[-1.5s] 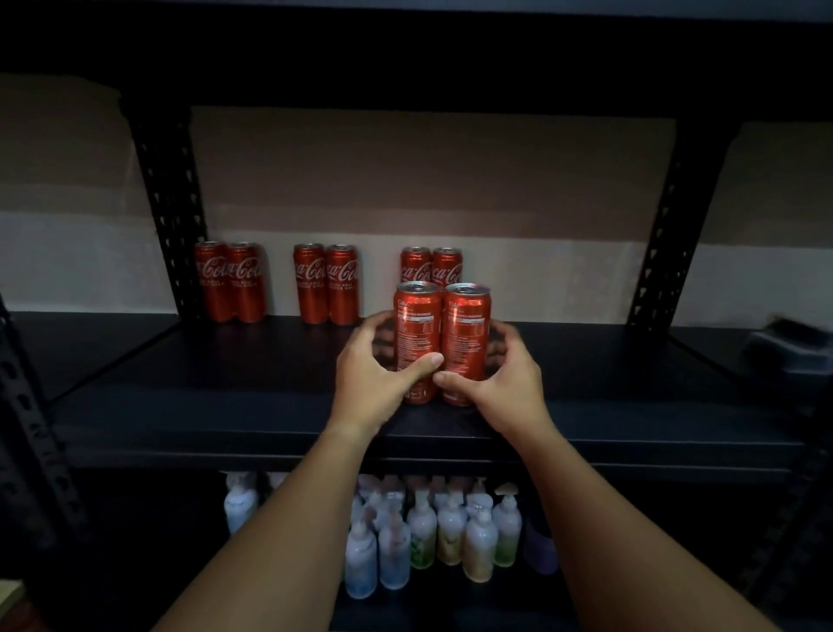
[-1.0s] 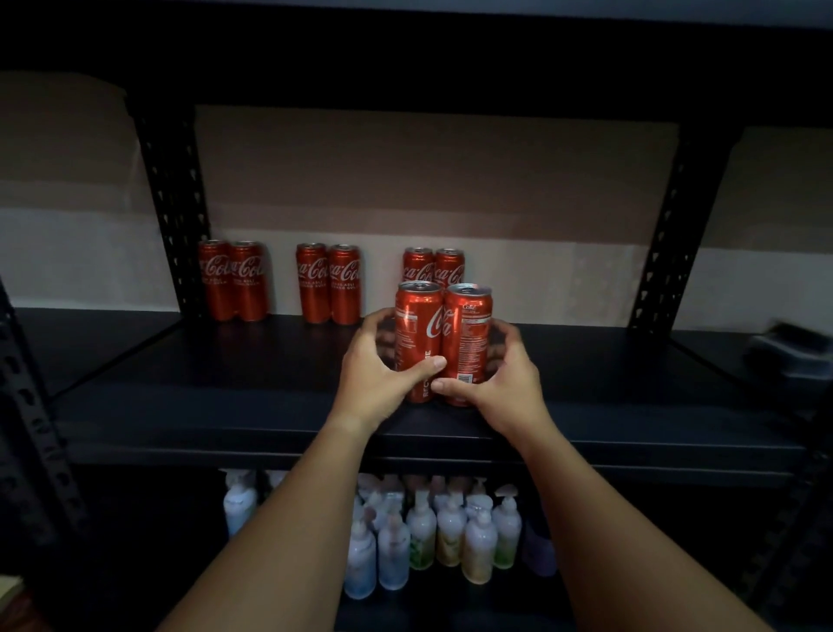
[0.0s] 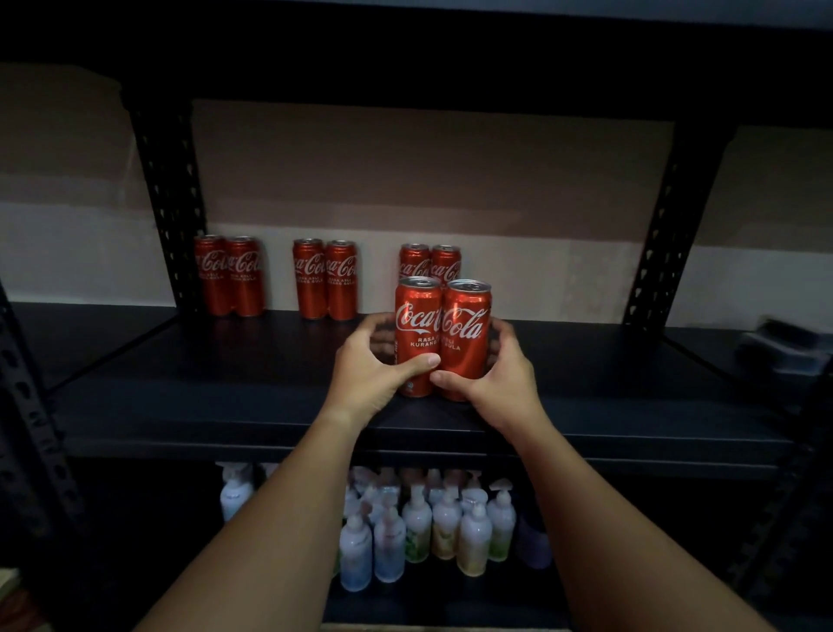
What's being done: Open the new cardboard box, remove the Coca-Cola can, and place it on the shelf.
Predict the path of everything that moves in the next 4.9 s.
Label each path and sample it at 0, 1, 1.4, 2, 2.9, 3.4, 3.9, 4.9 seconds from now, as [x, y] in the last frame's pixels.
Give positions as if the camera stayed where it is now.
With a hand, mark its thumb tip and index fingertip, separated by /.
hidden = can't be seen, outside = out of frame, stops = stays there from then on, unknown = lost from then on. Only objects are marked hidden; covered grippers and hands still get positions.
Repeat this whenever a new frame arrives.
red Coca-Cola can: [416, 336] [423, 336] [423, 336] [428, 335] [517, 287] stops
red Coca-Cola can: [465, 339] [470, 337] [471, 338] [475, 337] [551, 290] stops
left hand: [440, 358]/[403, 318] [437, 364]/[404, 327] [438, 368]/[405, 331] [446, 370]/[414, 330] [528, 318]/[505, 293] [526, 313]/[502, 295] [530, 309]/[504, 293] [518, 337]/[499, 317]
right hand: [435, 381]/[474, 324] [442, 380]/[483, 319] [435, 379]/[484, 322] [436, 372]/[478, 329] [524, 321]/[549, 299] [523, 314]/[545, 298] [531, 319]/[548, 297] [528, 339]/[545, 322]

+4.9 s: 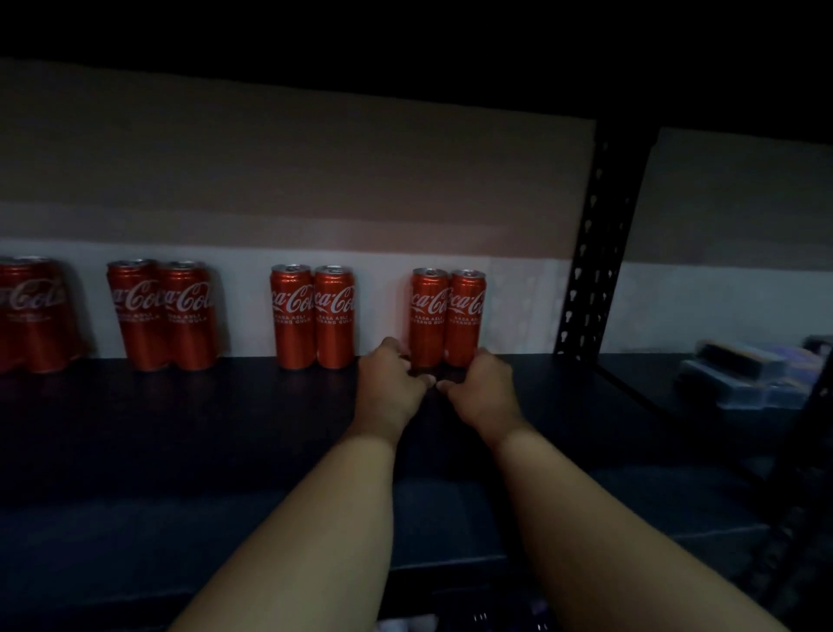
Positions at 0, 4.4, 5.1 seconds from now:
red Coca-Cola can: hidden [176, 497] [229, 420]
red Coca-Cola can: hidden [290, 497] [299, 423]
left hand: [427, 381]/[406, 356] [212, 483]/[178, 345] [248, 420]/[218, 343]
right hand: [441, 383]/[462, 359] [199, 488]/[327, 373] [232, 420]/[334, 330]

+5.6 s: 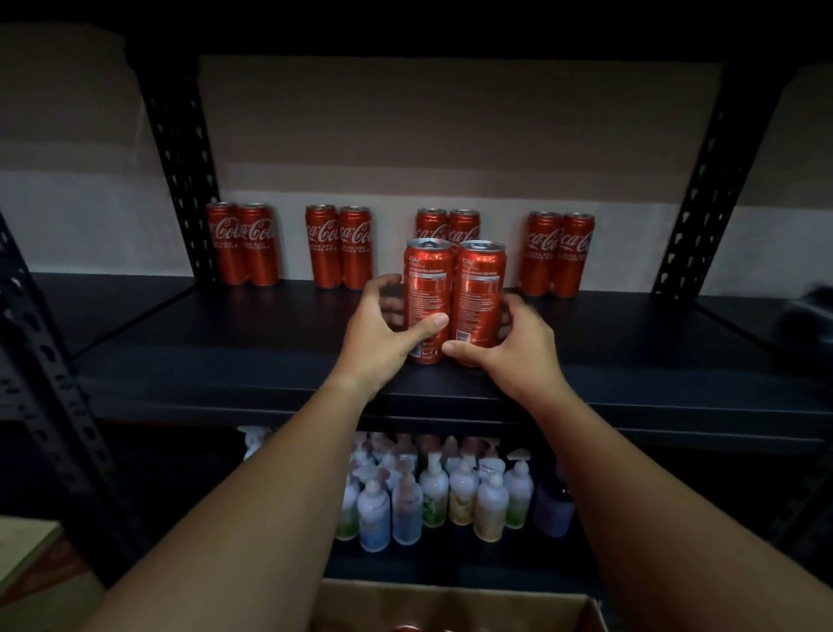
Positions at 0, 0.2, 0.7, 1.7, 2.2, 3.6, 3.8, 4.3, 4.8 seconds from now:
red Coca-Cola can: [428, 300] [428, 300] [428, 299] [429, 300] [431, 299] [511, 293] [563, 285] [633, 261] [632, 254]
red Coca-Cola can: [478, 302] [477, 303] [476, 301] [477, 301] [479, 302] [557, 294] [607, 287] [671, 264] [667, 258]
left hand: [445, 316]/[405, 276] [434, 315]/[411, 289] [445, 326]/[408, 281] [435, 323]/[410, 294] [441, 329]/[411, 299] [516, 331]/[492, 297] [576, 317]/[546, 283] [643, 290]/[619, 275] [643, 279]/[618, 266]
right hand: [440, 350]/[480, 298] [456, 346]/[492, 292] [454, 346]/[498, 284] [463, 343]/[498, 283] [460, 342]/[498, 286] [528, 329]/[568, 291] [579, 320]/[616, 286] [639, 297]/[672, 275] [637, 285]/[669, 277]

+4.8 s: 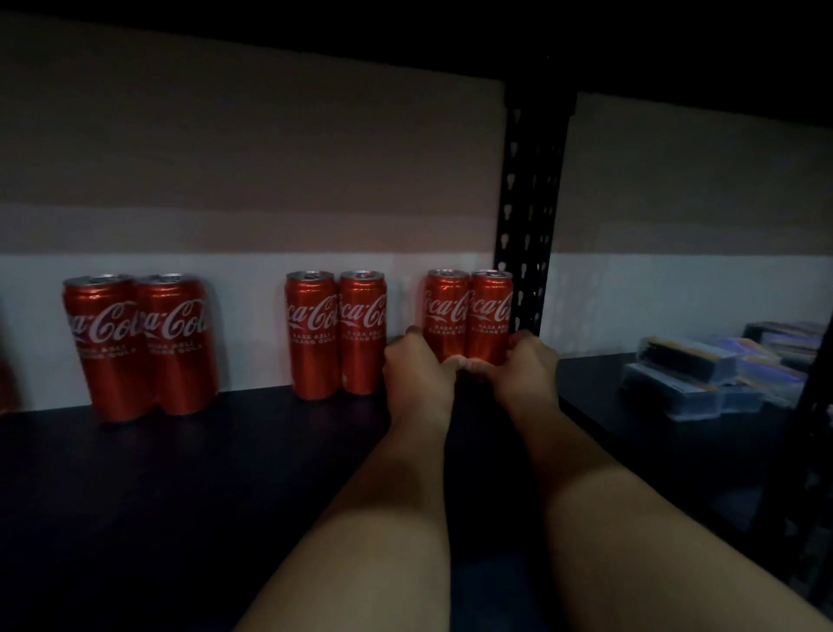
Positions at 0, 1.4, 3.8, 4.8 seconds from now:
left hand: [463, 355]/[433, 338] [471, 358]/[438, 336] outside outside
right hand: [459, 362]/[497, 346] [477, 368]/[509, 338] outside unknown

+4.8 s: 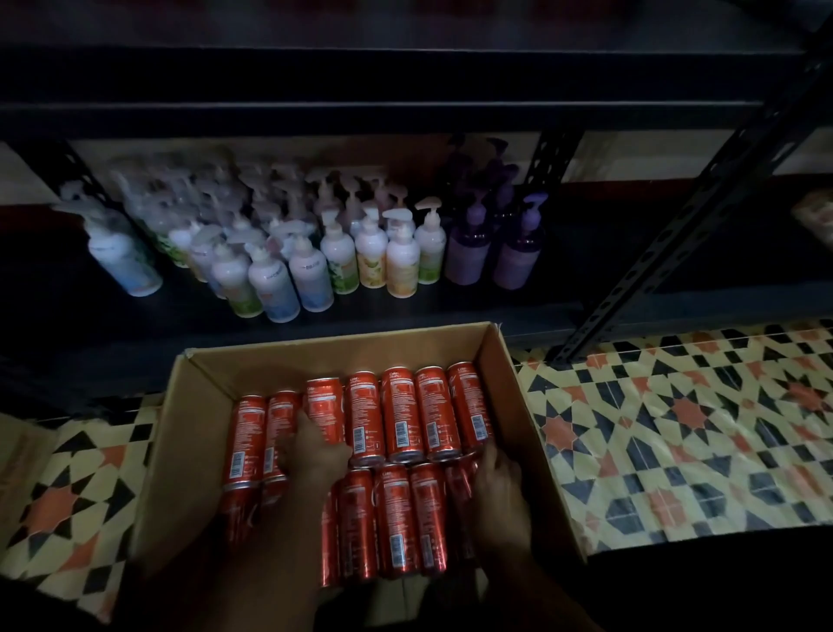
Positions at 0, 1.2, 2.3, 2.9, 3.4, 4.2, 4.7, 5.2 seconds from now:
red Coca-Cola can: [325, 420] [282, 241] outside outside outside outside outside outside
red Coca-Cola can: [465, 502] [388, 252] outside outside outside outside outside outside
left hand: [352, 454]/[306, 411] [339, 294]/[295, 221] outside outside outside outside outside outside
right hand: [456, 486]/[482, 439] [346, 253]/[414, 145] outside outside outside outside outside outside

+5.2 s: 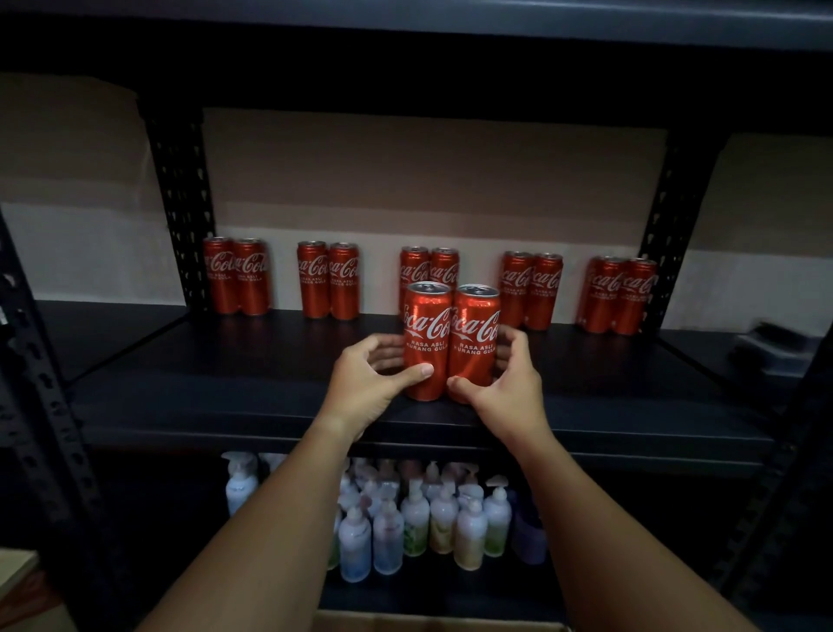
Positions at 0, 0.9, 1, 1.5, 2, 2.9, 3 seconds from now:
red Coca-Cola can: [427, 341] [439, 334] [447, 330] [473, 304] stops
red Coca-Cola can: [474, 343] [482, 337] [489, 332] [508, 306] stops
left hand: [433, 370]/[409, 344] [445, 368]/[427, 339] [453, 365]/[434, 336] [479, 329]/[464, 306] stops
right hand: [450, 384]/[490, 334] [454, 368]/[495, 326] [465, 362]/[502, 324] [487, 333]/[517, 305] [484, 327]/[513, 309] [492, 336]/[513, 308] [493, 336]/[513, 308]

